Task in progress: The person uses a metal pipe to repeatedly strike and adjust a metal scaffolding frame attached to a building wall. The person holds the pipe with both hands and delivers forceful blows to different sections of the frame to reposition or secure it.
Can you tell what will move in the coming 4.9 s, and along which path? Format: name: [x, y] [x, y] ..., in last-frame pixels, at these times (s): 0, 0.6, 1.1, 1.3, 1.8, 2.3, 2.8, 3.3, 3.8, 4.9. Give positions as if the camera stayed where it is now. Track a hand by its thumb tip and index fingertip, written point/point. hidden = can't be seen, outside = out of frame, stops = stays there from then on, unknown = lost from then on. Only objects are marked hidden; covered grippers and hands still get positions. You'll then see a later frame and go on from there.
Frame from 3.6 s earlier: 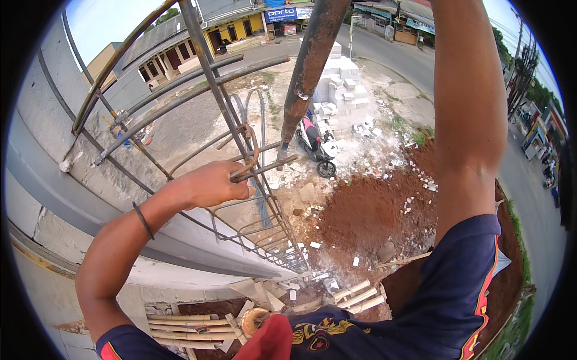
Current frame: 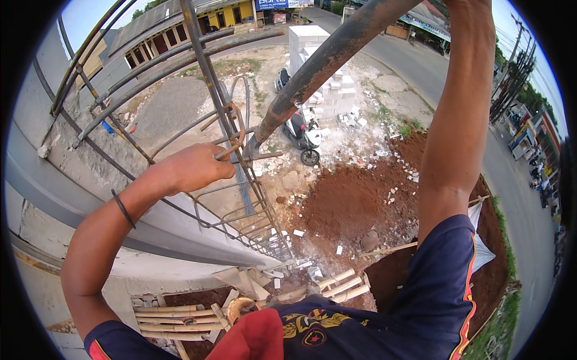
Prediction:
rusty metal pipe with flat notched head: hidden [337, 74] [342, 70] [345, 67] [336, 72] [339, 90] [350, 123] [330, 149] [338, 139] [303, 183]
left hand: [231, 175]/[219, 172] [229, 171]/[211, 176] [243, 163]/[222, 174] [241, 141]/[225, 175] [257, 155]/[222, 173] [236, 167]/[212, 178] [239, 172]/[219, 182] [231, 172]/[217, 184] [242, 164]/[217, 184] [226, 171]/[199, 189]

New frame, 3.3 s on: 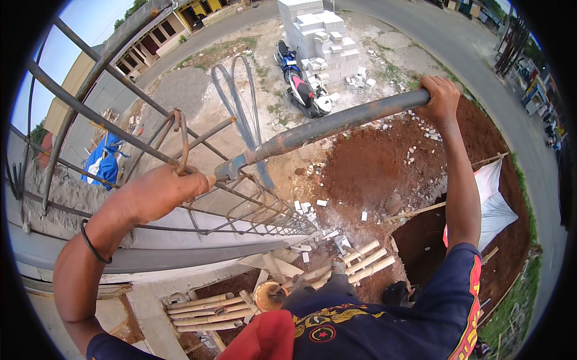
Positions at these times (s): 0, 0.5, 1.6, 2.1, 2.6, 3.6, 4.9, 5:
rusty metal pipe with flat notched head: [332, 124] [338, 111] [309, 163] [343, 137] [345, 109] [367, 151] [308, 192] [312, 191]
left hand: [204, 185]/[195, 198] [210, 176]/[194, 199] [198, 185]/[176, 209] [215, 168]/[197, 195] [228, 153]/[206, 170] [217, 141]/[202, 172] [181, 193]/[164, 214] [176, 195]/[164, 207]
right hand: [421, 94]/[425, 89] [429, 81]/[432, 75] [381, 153]/[382, 148] [414, 131]/[417, 127] [432, 100]/[436, 96] [429, 199]/[434, 200] [366, 204]/[373, 204] [368, 205]/[375, 205]

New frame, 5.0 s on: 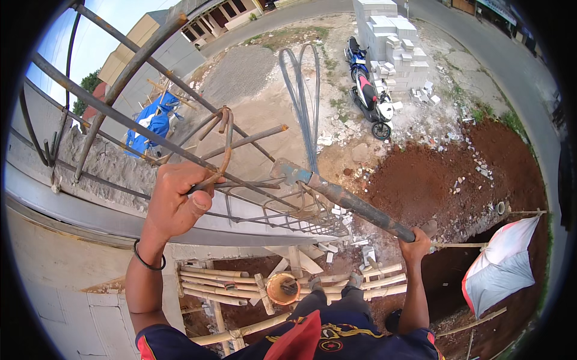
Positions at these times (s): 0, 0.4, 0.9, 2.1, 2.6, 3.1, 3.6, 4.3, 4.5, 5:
rusty metal pipe with flat notched head: [352, 202] [347, 234] [311, 251] [273, 337] [280, 341] [277, 342] [273, 351] outside outside outside
left hand: [208, 197]/[198, 195] [266, 261]/[259, 231] [291, 244]/[309, 239] [271, 268]/[292, 271] [281, 254]/[310, 255] [307, 168]/[313, 150] [315, 163]/[321, 149] [311, 171]/[314, 160] [312, 173]/[314, 165] [312, 175]/[315, 168]
right hand: [402, 233]/[408, 235] [378, 273]/[385, 272] [330, 303]/[334, 297] outside outside outside outside unknown

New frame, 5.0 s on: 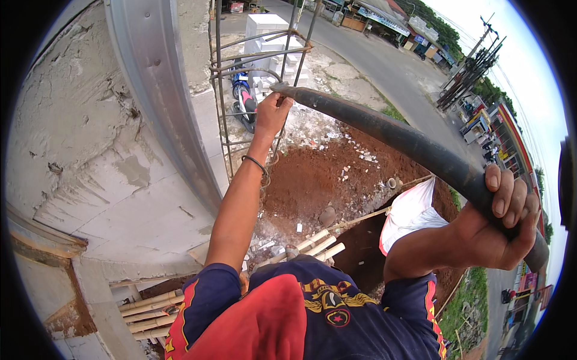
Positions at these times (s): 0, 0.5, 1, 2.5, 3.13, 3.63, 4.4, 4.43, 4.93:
rusty metal pipe with flat notched head: [401, 137] [408, 120] [382, 155] [375, 154] [390, 129] [370, 74] [350, 83] [345, 86] [341, 80]
left hand: [291, 99]/[289, 97] [290, 100]/[287, 98] [278, 98]/[279, 93] [265, 101]/[265, 97] [355, 106]/[355, 106] [336, 58]/[336, 69] [330, 75]/[326, 81] [330, 79]/[327, 86] [244, 71]/[237, 60]
right hand: [531, 223]/[520, 231] [545, 193]/[538, 200] [490, 257]/[480, 254] [487, 227]/[478, 226] [474, 191]/[473, 183] [452, 75]/[447, 78] [396, 90]/[402, 85] [397, 89]/[404, 85] [398, 79]/[402, 75]

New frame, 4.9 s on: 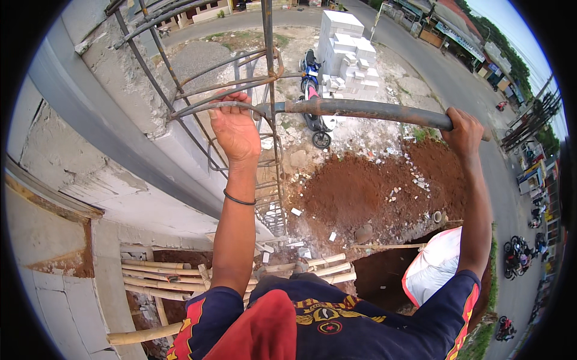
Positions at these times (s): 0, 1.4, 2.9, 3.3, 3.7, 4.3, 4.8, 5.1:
rusty metal pipe with flat notched head: [371, 110] [387, 122] [357, 128] [346, 136] [325, 149] [361, 140] [327, 208] [289, 218]
left hand: [211, 108]/[219, 87] [182, 124]/[202, 115] [175, 108]/[196, 122] [183, 106]/[196, 123] [181, 109]/[198, 123] [209, 127]/[217, 110] [332, 237]/[341, 215] [284, 208]/[295, 195]
right hand: [446, 120]/[451, 117] [456, 117]/[458, 117] [410, 133]/[415, 128] [394, 142]/[397, 137] [366, 157]/[369, 154] [418, 160]/[423, 161] [343, 264]/[351, 262] [299, 279]/[304, 280]

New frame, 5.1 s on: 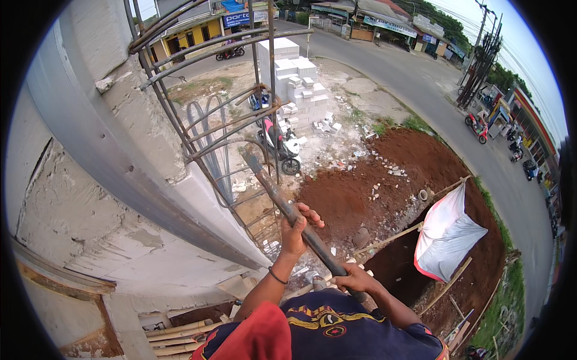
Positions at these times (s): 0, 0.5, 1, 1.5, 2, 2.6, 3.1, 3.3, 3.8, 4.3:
rusty metal pipe with flat notched head: [305, 229] [314, 237] [311, 242] [305, 251] [313, 252] [297, 260] [318, 261] [322, 260] [322, 254] [323, 250]
left hand: [301, 219]/[304, 207] [300, 208]/[308, 209] [286, 194]/[304, 200] [284, 194]/[300, 199] [295, 199]/[306, 204] [275, 192]/[293, 194] [330, 191]/[313, 193] [323, 181]/[308, 192] [327, 187]/[314, 194] [330, 209]/[320, 215]
right hand: [332, 281]/[336, 281] [371, 299]/[344, 279] [363, 350]/[371, 339] outside/[356, 350] [345, 347]/[351, 337] outside outside outside outside [385, 358]/[392, 345]

